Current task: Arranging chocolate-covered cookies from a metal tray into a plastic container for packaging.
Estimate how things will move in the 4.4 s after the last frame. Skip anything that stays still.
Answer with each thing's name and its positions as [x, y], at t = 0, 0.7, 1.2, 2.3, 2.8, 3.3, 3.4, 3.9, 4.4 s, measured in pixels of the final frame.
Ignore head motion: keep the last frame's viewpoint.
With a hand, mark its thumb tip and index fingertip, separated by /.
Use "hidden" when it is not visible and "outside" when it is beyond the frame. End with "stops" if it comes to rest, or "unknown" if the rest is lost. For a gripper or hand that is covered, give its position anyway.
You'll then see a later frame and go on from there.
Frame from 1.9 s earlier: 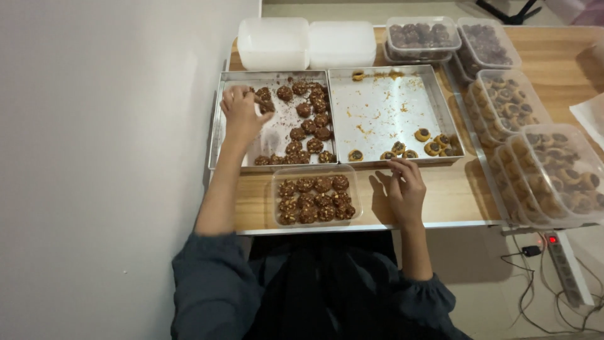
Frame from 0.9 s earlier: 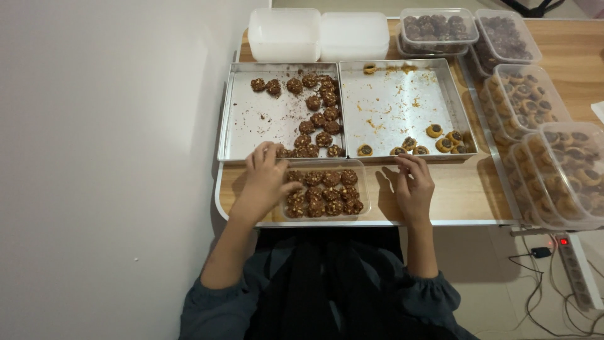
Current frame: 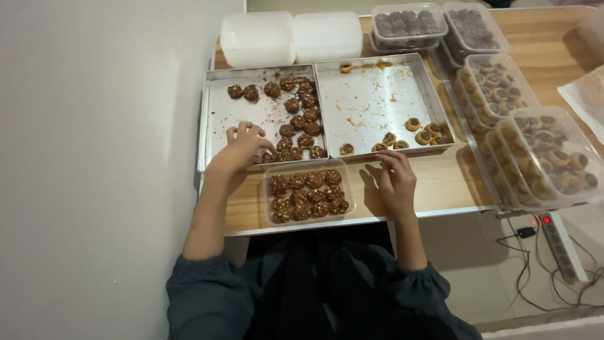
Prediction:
chocolate nut cookie: [268, 157] [264, 154] [295, 179] stops
chocolate nut cookie: [284, 144] [284, 144] [284, 144] [284, 144] [286, 143] [282, 142] [285, 140] [316, 177] [314, 176]
left hand: [258, 163]/[270, 154] [258, 165]/[261, 148] [296, 192]/[295, 175] [287, 149]/[273, 150] [292, 145]/[276, 137] [285, 143]/[270, 133] [288, 146]/[277, 145] [317, 188]/[308, 174] [288, 147]/[277, 146]
right hand: [386, 164]/[376, 155] [386, 164]/[376, 157] [387, 164]/[376, 157] [385, 163]/[375, 159] [386, 164]/[376, 158] [387, 164]/[376, 158] [387, 164]/[377, 158] [383, 163]/[372, 156] [342, 126]/[332, 121]

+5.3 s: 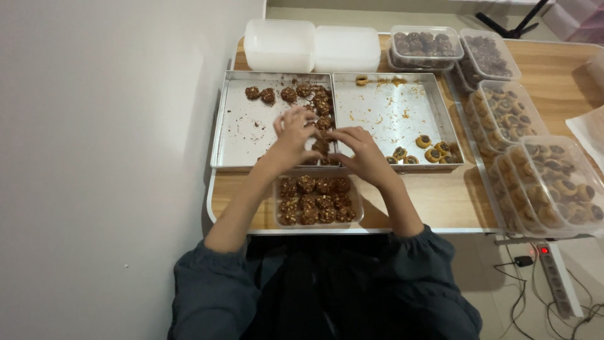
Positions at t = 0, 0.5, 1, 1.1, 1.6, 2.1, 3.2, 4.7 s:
chocolate nut cookie: [319, 144] [341, 176] stops
chocolate nut cookie: [252, 93] [252, 93] [252, 93] [252, 93] [252, 93] [251, 93] [288, 198] [274, 121]
left hand: [321, 158]/[317, 142] [338, 191]/[339, 168] [323, 194]/[317, 173] [323, 192]/[317, 171] [254, 107]/[252, 95] [254, 103]/[244, 99] [287, 211]/[286, 194] [297, 104]/[282, 100]
right hand: [333, 155]/[328, 135] [344, 191]/[342, 174] [346, 189]/[344, 174] [345, 189]/[343, 173] [359, 161]/[357, 153] [364, 162]/[361, 153] [370, 164]/[367, 157] [375, 165]/[371, 159]

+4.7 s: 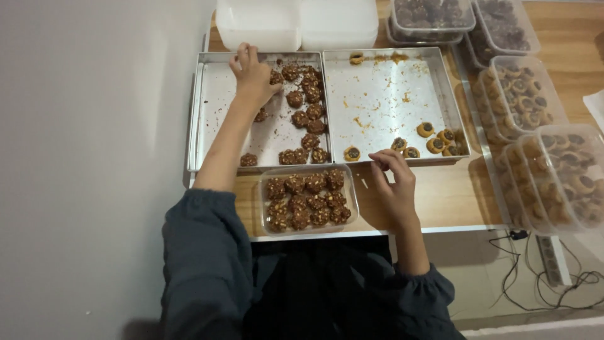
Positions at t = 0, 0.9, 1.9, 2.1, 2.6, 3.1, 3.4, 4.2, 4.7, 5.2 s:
chocolate nut cookie: [275, 77] [282, 211] [294, 206] [315, 202] [322, 196] [320, 196] [320, 195] [316, 194] [315, 195] [320, 199]
left hand: [285, 88]/[268, 85] [289, 222]/[267, 206] [306, 209]/[278, 202] [328, 207]/[300, 200] [334, 201]/[305, 191] [315, 200]/[300, 192] [313, 205]/[304, 197] [311, 203]/[306, 186] [311, 203]/[310, 187] [294, 185]/[295, 171]
right hand: [375, 163]/[370, 156] [372, 163]/[368, 157] [372, 162]/[368, 156] [373, 162]/[369, 156] [375, 162]/[371, 156] [365, 169]/[363, 163] [335, 202]/[330, 188] [328, 195]/[324, 188] [320, 197]/[319, 189] [356, 173]/[350, 162]

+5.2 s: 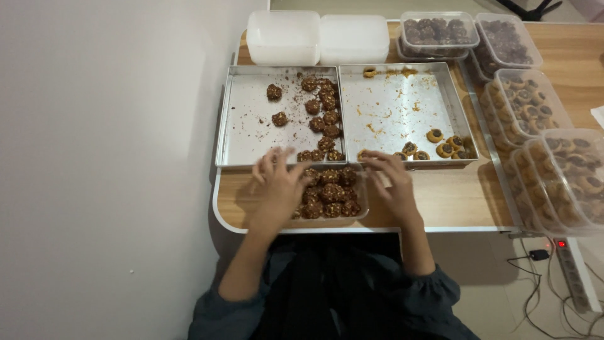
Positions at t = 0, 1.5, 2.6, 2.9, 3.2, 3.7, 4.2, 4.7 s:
chocolate nut cookie: [317, 124] [312, 130] [313, 195] stops
left hand: [309, 181]/[311, 168] [308, 139]/[309, 124] [311, 199]/[306, 188] [309, 205]/[308, 189] [311, 205]/[311, 189] [298, 173]/[301, 167] [302, 132]/[305, 126] [304, 163]/[306, 154]
right hand: [367, 172]/[362, 160] [388, 163]/[384, 157] stops

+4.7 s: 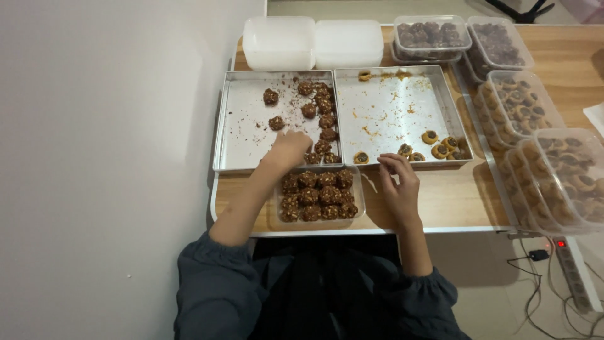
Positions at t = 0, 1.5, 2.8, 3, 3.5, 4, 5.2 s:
chocolate nut cookie: [301, 157] [348, 190] stops
chocolate nut cookie: [327, 121] [327, 121] [327, 121] [327, 121] [327, 121] [325, 120] [284, 198]
left hand: [301, 166]/[303, 157] [348, 191]/[346, 185] [336, 204]/[335, 187] [337, 203]/[334, 184] [294, 132]/[297, 128] [321, 122]/[312, 120] [288, 210]/[273, 195]
right hand: [382, 164]/[378, 159] [358, 199]/[353, 183] [350, 202]/[347, 192] [346, 199]/[341, 191] [374, 192]/[361, 182] [389, 179]/[380, 170] [388, 181]/[380, 174]

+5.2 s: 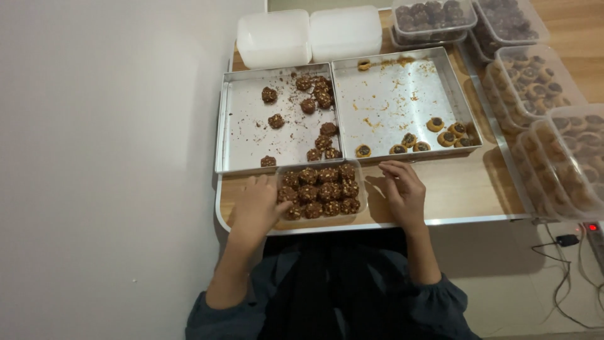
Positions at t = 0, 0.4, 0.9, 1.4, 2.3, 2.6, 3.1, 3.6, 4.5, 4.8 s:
chocolate nut cookie: [328, 129] [328, 129] [328, 129] [328, 129] [331, 126] [323, 122] [293, 198] [294, 202] [292, 194] [292, 194]
left hand: [290, 206]/[274, 192] [289, 204]/[280, 189] [289, 202]/[281, 193] [252, 126]/[253, 123] [335, 132]/[321, 119] [325, 128]/[313, 119] [301, 214]/[289, 200] [293, 217]/[289, 206] [270, 190]/[273, 184] [264, 158]/[255, 155]
right hand: [389, 171]/[380, 165] [387, 171]/[379, 164] [388, 170]/[380, 164] [388, 171]/[380, 164] [390, 170]/[381, 163] [391, 170]/[382, 163] [378, 180]/[368, 173] [312, 213]/[304, 211] [342, 199]/[324, 187] [395, 167]/[386, 161]

